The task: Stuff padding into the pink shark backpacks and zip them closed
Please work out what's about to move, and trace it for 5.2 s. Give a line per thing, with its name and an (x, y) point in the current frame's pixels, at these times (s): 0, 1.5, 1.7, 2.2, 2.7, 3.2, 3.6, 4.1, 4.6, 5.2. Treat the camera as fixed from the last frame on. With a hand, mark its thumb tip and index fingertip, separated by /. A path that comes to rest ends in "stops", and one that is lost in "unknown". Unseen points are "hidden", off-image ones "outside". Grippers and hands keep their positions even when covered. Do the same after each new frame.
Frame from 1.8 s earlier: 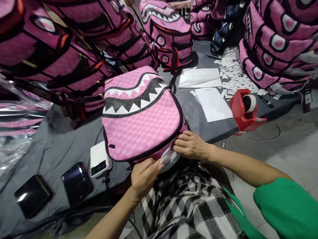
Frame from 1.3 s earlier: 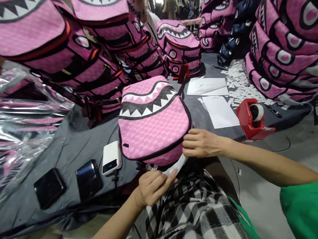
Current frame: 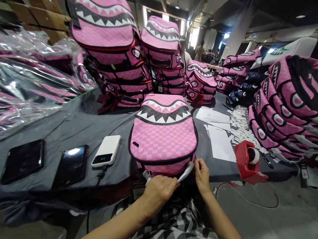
white paper handle wrap: (185, 173) (185, 177) (190, 174) (193, 168) (195, 164) (196, 163) (193, 168) (193, 164) (195, 165) (197, 165)
piece of clear tape: hidden hidden hidden hidden (262, 173) (267, 178) (212, 179) (191, 176) (193, 175) hidden
left hand: (180, 182)/(174, 187) (196, 167)/(187, 186) (195, 180)/(186, 188) (191, 182)/(190, 180) (192, 177)/(193, 171) (194, 177)/(191, 169) (196, 184)/(192, 176) (194, 177)/(193, 174) (193, 175)/(195, 171) (185, 182)/(196, 175)
right hand: (196, 161)/(196, 167) (190, 175)/(185, 170) (199, 176)/(197, 166) (199, 164)/(201, 148) (262, 170)/(259, 176) (265, 175)/(265, 180) (216, 175)/(212, 180) (192, 178)/(189, 182) (189, 175)/(188, 177) (204, 179)/(198, 172)

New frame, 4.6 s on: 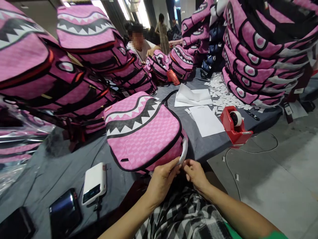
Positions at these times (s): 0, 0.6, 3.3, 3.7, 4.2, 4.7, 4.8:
white paper handle wrap: (183, 153) (184, 152) (137, 182) stops
thin white paper sheet: (207, 121) (207, 121) (207, 121) (207, 121) (203, 121) (204, 124) (204, 128)
left hand: (180, 165)/(183, 159) (176, 174)/(184, 163) unknown
right hand: (178, 165)/(181, 166) (193, 162)/(187, 158) (206, 131)/(206, 125) (202, 118)/(205, 113) (200, 136)/(202, 135) (212, 118)/(211, 122) (206, 137)/(207, 142)

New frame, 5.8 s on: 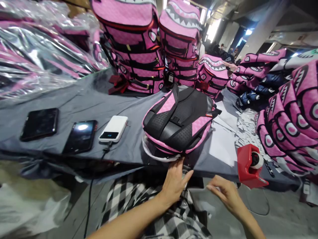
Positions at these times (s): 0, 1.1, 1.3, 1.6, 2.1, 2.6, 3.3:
thin white paper sheet: (205, 198) (182, 161) (181, 162) (188, 161) (190, 163) (194, 163) (197, 165)
left hand: (187, 169)/(185, 159) (179, 165)/(176, 160) (184, 159)/(182, 156) (182, 156)/(181, 158) (180, 160)/(181, 159) (183, 158)/(182, 158) (184, 159)/(185, 161)
right hand: (207, 185)/(208, 192) (188, 160)/(187, 159) (188, 161)/(187, 160) (193, 152)/(193, 155) (183, 160)/(180, 160) (185, 169)/(181, 167) (183, 164)/(182, 160)

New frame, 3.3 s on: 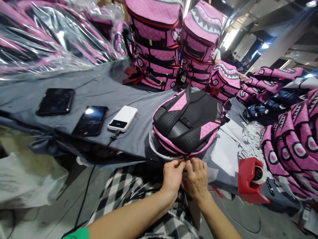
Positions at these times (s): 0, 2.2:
right hand: (186, 166)/(185, 161) (224, 175)/(218, 180)

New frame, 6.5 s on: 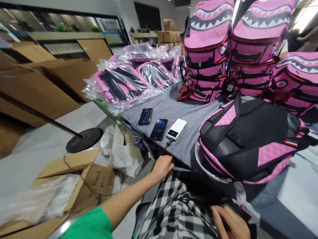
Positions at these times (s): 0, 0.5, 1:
small white earbud: hidden (196, 181) (219, 196)

